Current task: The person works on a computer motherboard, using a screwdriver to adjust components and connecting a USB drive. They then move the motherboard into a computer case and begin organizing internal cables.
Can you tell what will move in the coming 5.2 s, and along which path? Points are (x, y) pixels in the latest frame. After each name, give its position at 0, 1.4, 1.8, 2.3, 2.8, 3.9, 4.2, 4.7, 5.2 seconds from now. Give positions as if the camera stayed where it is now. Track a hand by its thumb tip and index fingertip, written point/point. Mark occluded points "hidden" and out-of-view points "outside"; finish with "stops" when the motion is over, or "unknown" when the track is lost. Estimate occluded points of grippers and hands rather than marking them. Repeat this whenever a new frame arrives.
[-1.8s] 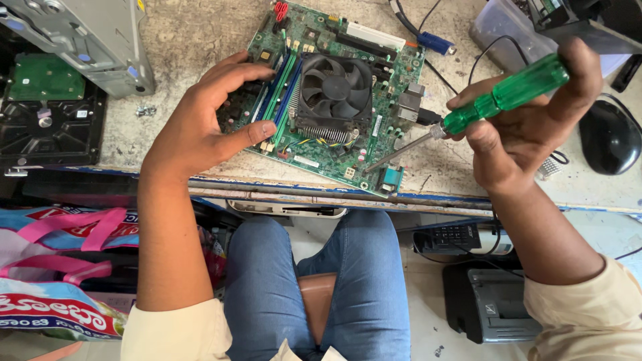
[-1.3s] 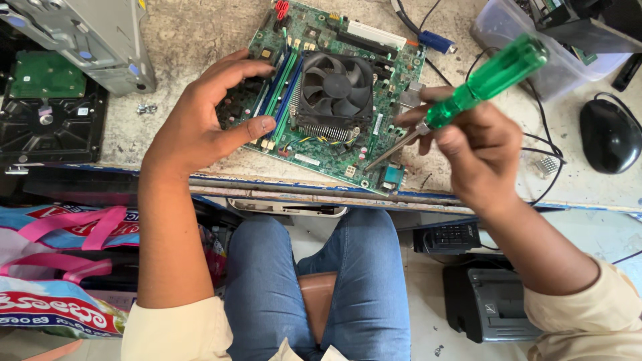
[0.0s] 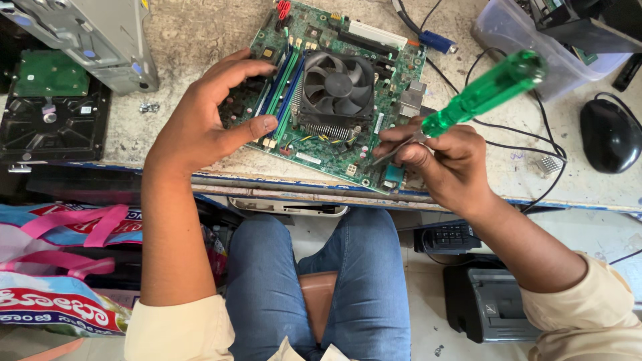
large green-handled screwdriver: (441, 120) (411, 110) (425, 116) (418, 117) (438, 124) (430, 115) (413, 116) (424, 115) (427, 117)
right hand: (400, 152)/(390, 148) (381, 158)/(376, 152) (383, 160)/(383, 160) (381, 162)/(379, 160) (384, 157)/(385, 155) (388, 148)/(394, 155) (386, 155)/(382, 149) (391, 149)/(399, 157) (391, 149)/(396, 156)

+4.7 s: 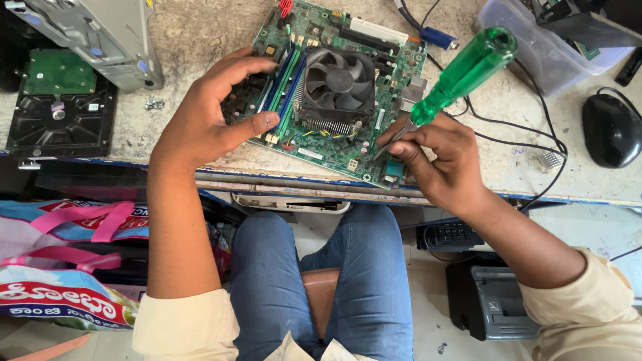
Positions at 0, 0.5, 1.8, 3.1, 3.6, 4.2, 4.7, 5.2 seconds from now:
green motherboard with CPU fan: (326, 92) (326, 93) (325, 94) (332, 92) (343, 93) (348, 89) (348, 84) (335, 93)
large green-handled screwdriver: (426, 110) (429, 112) (419, 109) (595, 19) (628, 11) (536, 29) (547, 64) (523, 69)
left hand: (275, 125)/(271, 68) (276, 125)/(272, 68) (275, 125)/(271, 68) (271, 108)/(265, 63) (355, 124)/(292, 49) (362, 113)/(328, 30) (363, 110)/(325, 58) (364, 118)/(317, 40)
right hand: (393, 145)/(401, 153) (393, 145)/(398, 152) (385, 152)/(390, 154) (474, 71)/(461, 75) (470, 61)/(459, 72) (486, 65)/(489, 76) (517, 89)/(534, 92) (476, 74)/(470, 31)

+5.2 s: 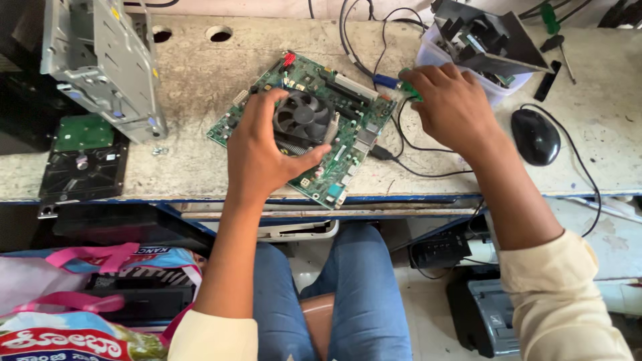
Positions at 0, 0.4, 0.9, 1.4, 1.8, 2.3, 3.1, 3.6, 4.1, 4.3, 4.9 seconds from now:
green motherboard with CPU fan: (304, 129) (303, 128) (301, 127) (293, 127) (278, 121) (273, 114) (272, 109) (269, 109) stops
VGA cable with blue plug: (386, 81) (386, 82) (365, 79) (360, 73) (369, 79) (350, 67) (356, 63) (373, 137) (361, 163) (358, 162) (364, 164)
left hand: (330, 146)/(285, 94) (326, 142)/(284, 95) (325, 141)/(287, 102) (313, 139)/(279, 101) (310, 128)/(267, 101) (306, 122)/(263, 98) (304, 119)/(261, 97) (308, 115)/(261, 97) (308, 116)/(261, 97) (308, 115)/(260, 98) (307, 118)/(257, 103)
right hand: (416, 106)/(404, 76) (409, 88)/(388, 81) (471, 91)/(460, 74) (362, 80)/(374, 75) (430, 31)/(438, 26) (370, 79)/(344, 61) (360, 75)/(350, 62) (375, 152)/(361, 132) (358, 178)/(356, 150) stops

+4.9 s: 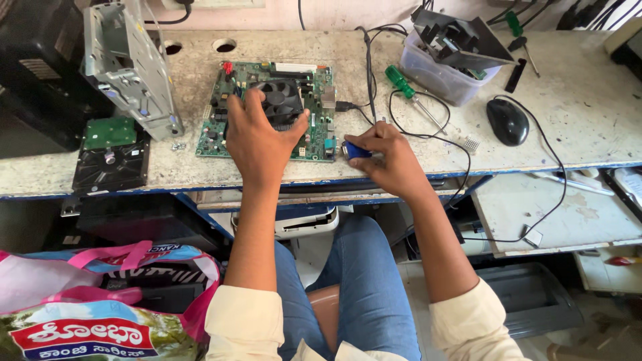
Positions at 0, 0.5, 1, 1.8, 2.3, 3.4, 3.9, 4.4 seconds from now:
VGA cable with blue plug: (356, 150) (354, 148) (355, 146) (352, 148) (354, 129) (346, 147) (352, 148) (354, 143)
right hand: (351, 166)/(347, 139) (350, 164)/(347, 139) (349, 165)/(344, 138) (346, 164)/(344, 140) (355, 145)/(351, 116) (353, 166)/(361, 153) (345, 165)/(344, 140) (344, 161)/(350, 137)

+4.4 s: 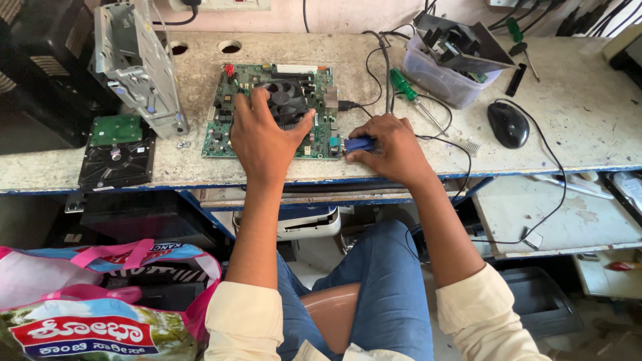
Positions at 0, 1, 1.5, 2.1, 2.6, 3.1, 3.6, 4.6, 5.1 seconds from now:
left hand: (311, 114)/(267, 99) (313, 114)/(269, 93) (314, 113)/(264, 88) (327, 322)/(331, 307) outside outside/(364, 354) (305, 189)/(289, 161) (292, 135)/(266, 89) (292, 136)/(264, 90)

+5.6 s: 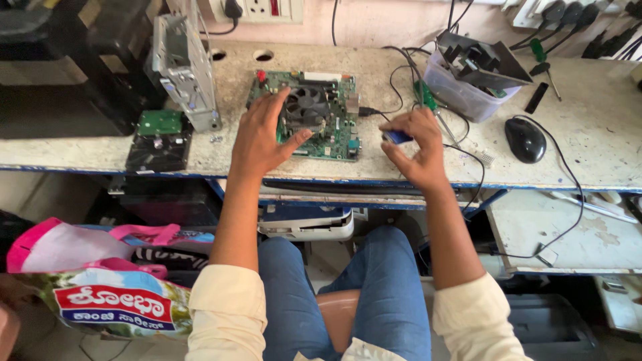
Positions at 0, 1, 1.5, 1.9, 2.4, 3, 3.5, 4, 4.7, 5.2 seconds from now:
green motherboard with CPU fan: (302, 114) (300, 114) (299, 112) (304, 114) (300, 114) (313, 119) (319, 119) (324, 116) stops
large green-handled screwdriver: (432, 107) (434, 110) (513, 80) (417, 86) (401, 96) (401, 113) (393, 120) (372, 122) (370, 119) (355, 126)
VGA cable with blue plug: (397, 136) (441, 161) stops
left hand: (312, 134)/(287, 90) (275, 104)/(258, 91) (272, 101)/(258, 92) (244, 93)/(247, 89) (232, 93)/(242, 99) (250, 98)/(253, 104) (313, 162)/(306, 123) (316, 159)/(306, 144) (307, 154)/(295, 151) (301, 143)/(303, 135)
right hand: (384, 150)/(385, 134) (446, 119)/(447, 115) (495, 96)/(503, 90) (401, 91)/(417, 74) (385, 103)/(397, 92) (381, 114)/(395, 104) (378, 118)/(390, 113) (357, 128)/(367, 115) (358, 133)/(361, 119) (341, 138)/(350, 121)

